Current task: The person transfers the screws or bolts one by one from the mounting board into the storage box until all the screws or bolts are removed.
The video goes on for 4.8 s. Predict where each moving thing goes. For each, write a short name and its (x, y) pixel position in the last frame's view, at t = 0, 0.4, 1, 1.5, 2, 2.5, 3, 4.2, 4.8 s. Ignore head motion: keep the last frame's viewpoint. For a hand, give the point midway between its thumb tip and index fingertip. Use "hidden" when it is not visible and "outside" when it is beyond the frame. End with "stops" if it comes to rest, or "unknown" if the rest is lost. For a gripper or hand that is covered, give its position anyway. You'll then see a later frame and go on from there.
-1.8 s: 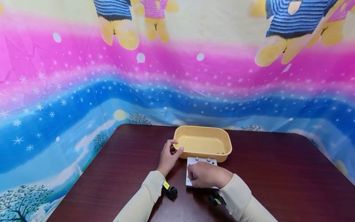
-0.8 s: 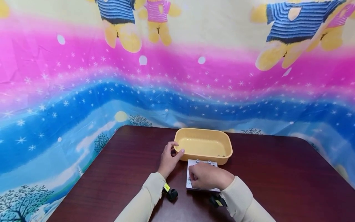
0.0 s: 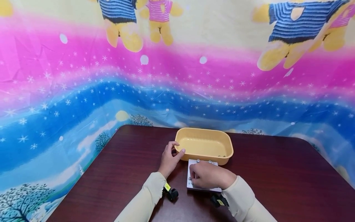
small silver screw: hidden hidden hidden hidden (193, 178) (194, 168) (198, 159) (208, 149) (211, 148)
right hand: (195, 181) (195, 180) (196, 180) (198, 180) (198, 176) (198, 167) (202, 160) (214, 149) (218, 148)

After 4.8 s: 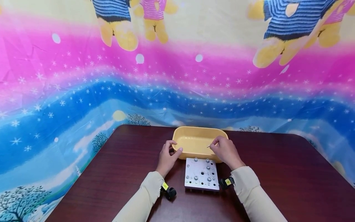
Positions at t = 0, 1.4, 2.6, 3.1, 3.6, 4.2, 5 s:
small silver screw: (209, 146) (203, 152) stops
right hand: (215, 146) (214, 147) (207, 151) (202, 156) (198, 161) (193, 166) (190, 176)

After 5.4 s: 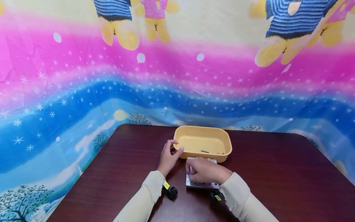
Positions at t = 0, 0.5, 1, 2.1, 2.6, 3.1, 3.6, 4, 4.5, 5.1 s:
right hand: (191, 176) (191, 177) (190, 177) (190, 175) (190, 176) (190, 174) (191, 174) (191, 173) (191, 171) (191, 167)

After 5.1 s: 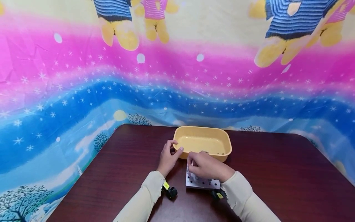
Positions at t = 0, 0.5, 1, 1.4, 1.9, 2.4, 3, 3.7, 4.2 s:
small silver screw: (189, 171) (191, 161) (194, 154) (196, 150) (199, 148) (202, 147) (207, 145) (212, 142) (211, 143)
right hand: (190, 167) (193, 161) (198, 153) (201, 150) (204, 148) (207, 147) (211, 145) (216, 141) (215, 143)

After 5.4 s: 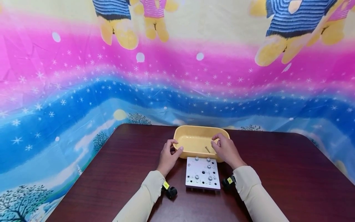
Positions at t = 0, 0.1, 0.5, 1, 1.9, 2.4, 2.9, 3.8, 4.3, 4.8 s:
right hand: (214, 141) (214, 142) (214, 142) (214, 141) (214, 140) (212, 140) (209, 143) (201, 149) (197, 155) (193, 161)

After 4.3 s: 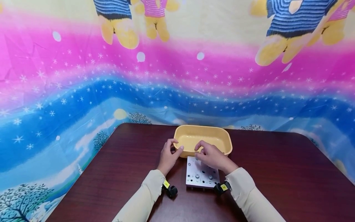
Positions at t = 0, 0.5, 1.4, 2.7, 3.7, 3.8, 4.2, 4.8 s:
right hand: (197, 154) (193, 160) (190, 165) (192, 164) (192, 163) stops

